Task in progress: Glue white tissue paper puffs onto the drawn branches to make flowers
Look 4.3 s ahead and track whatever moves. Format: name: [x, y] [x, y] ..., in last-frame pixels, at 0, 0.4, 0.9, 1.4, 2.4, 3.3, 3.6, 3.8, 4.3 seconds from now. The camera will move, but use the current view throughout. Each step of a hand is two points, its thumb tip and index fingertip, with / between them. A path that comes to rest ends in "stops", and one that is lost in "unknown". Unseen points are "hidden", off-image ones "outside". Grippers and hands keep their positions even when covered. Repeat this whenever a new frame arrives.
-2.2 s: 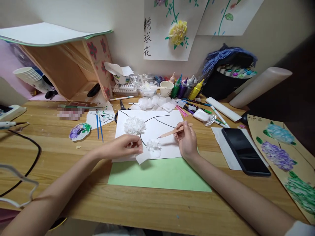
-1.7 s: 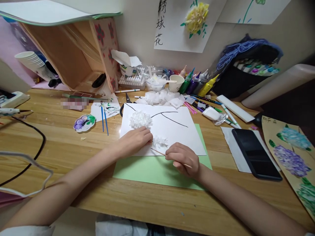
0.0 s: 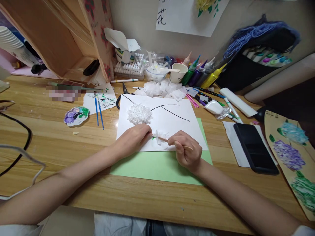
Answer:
wooden pencil: [175, 143] [177, 145] [175, 141] [173, 137] [182, 121] [183, 121] [189, 116] [193, 113] [185, 120]
white tissue paper piece: hidden hidden hidden hidden hidden [155, 99] [151, 100] [148, 116] [155, 130]
left hand: [151, 134]/[150, 136] [151, 134]/[150, 137] [151, 134]/[150, 136] [151, 134]/[150, 136] [153, 94]/[152, 87] [155, 94]/[152, 95] [152, 93]/[147, 94] [148, 112]/[144, 112] [152, 126]/[149, 127]
right hand: [174, 142]/[168, 145] [177, 146]/[170, 147] [179, 140]/[171, 143] [177, 133]/[169, 138] [198, 109]/[188, 117] [201, 109]/[190, 117] [203, 110]/[191, 115] [208, 111]/[193, 114] [172, 129]/[167, 128]

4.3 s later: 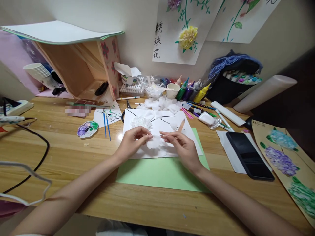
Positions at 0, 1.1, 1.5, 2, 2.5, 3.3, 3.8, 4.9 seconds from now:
wooden pencil: [180, 130] [200, 120] [183, 125] [176, 132] [181, 126] [171, 157] [169, 154] [169, 149]
white tissue paper piece: [156, 140] [178, 123] [163, 145] [156, 152] [155, 150] [154, 150] [156, 149] [156, 148]
left hand: [153, 136]/[151, 137] [146, 102]/[146, 98] [161, 143]/[159, 137] [153, 152]/[152, 152] [153, 145]/[152, 148] [152, 143]/[152, 146] stops
right hand: [170, 138]/[166, 137] [182, 126]/[185, 127] [169, 143]/[171, 144] [181, 153]/[172, 140] [192, 146]/[180, 131] [170, 159]/[164, 159] [166, 155]/[162, 155] [167, 148]/[164, 151]

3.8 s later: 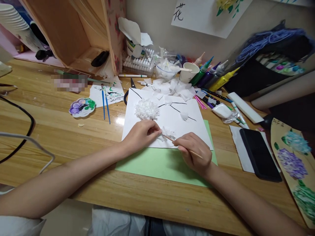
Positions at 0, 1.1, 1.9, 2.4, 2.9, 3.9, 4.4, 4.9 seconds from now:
wooden pencil: [182, 146] [182, 141] [186, 136] [187, 141] [188, 134] [213, 117] [210, 119] [212, 119]
left hand: [161, 132]/[160, 134] [161, 133]/[160, 134] [161, 130]/[162, 133] [160, 133]/[162, 132] [162, 132]/[163, 131] [187, 113]/[182, 109] [188, 116]/[187, 116] [186, 111]/[187, 110]
right hand: [179, 147]/[172, 146] [180, 139]/[174, 142] [186, 133]/[178, 137] [185, 138]/[177, 141] [188, 129]/[178, 136] [229, 105]/[218, 114] [229, 106]/[215, 115] [231, 106]/[217, 115]

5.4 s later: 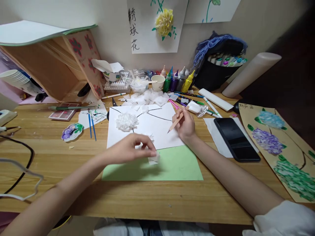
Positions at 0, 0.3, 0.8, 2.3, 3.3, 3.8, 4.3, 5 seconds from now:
wooden pencil: [177, 120] [171, 128] [167, 126] [167, 127] [164, 128] [161, 139] [154, 143] [154, 140]
white tissue paper piece: [154, 158] [154, 145] [152, 140] [150, 142] hidden hidden hidden hidden
left hand: [156, 150]/[155, 153] [154, 143]/[156, 144] [151, 136]/[151, 136] [131, 137]/[133, 136] [130, 137]/[133, 138] stops
right hand: [183, 106]/[179, 117] [173, 111]/[171, 125] [168, 116]/[163, 127] [168, 120]/[163, 131] [165, 121]/[161, 132] [162, 136]/[155, 141] [153, 144]/[147, 144] [154, 138]/[149, 142]

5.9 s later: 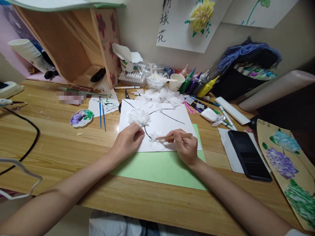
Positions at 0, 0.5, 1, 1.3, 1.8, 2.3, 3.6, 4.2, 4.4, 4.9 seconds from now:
wooden pencil: [173, 136] [186, 126] [186, 126] [186, 127] [166, 150] [167, 149] [171, 152] [171, 142] stops
white tissue paper piece: [158, 108] [158, 108] [158, 108] [157, 109] [143, 158] [148, 148] [154, 143] [155, 142] hidden hidden
left hand: [142, 136]/[144, 137] [158, 103]/[160, 101] [157, 107]/[158, 105] [160, 106]/[157, 108] [149, 156]/[146, 155] [151, 145]/[148, 146] [154, 137]/[154, 139] stops
right hand: [176, 132]/[168, 140] [197, 116]/[189, 123] [199, 116]/[188, 124] [197, 116]/[188, 124] [165, 153]/[159, 151] [165, 149]/[161, 147] [168, 154]/[162, 152] [169, 140]/[164, 143] [171, 140]/[165, 144] [169, 143]/[164, 145]

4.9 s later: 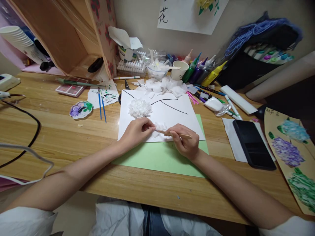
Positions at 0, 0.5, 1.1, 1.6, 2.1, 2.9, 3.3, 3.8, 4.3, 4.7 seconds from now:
wooden pencil: [173, 134] [173, 135] [174, 127] [173, 130] [174, 131] [173, 133] [172, 133] [174, 133] [174, 131] [181, 118]
left hand: [155, 128]/[155, 129] [155, 126]/[154, 129] [154, 127]/[153, 130] [154, 127]/[154, 129] [154, 127]/[154, 129] [154, 126]/[153, 129] [154, 126]/[154, 129] [154, 126]/[153, 130] [153, 126]/[153, 129] [146, 100]/[145, 98]
right hand: [171, 132]/[165, 135] [172, 134]/[166, 136] [175, 122]/[168, 130] [173, 125]/[167, 131] [173, 127]/[167, 132] [172, 132]/[165, 134] [170, 130]/[165, 135] [175, 130]/[167, 135] [175, 127]/[167, 133] [191, 107]/[182, 117]

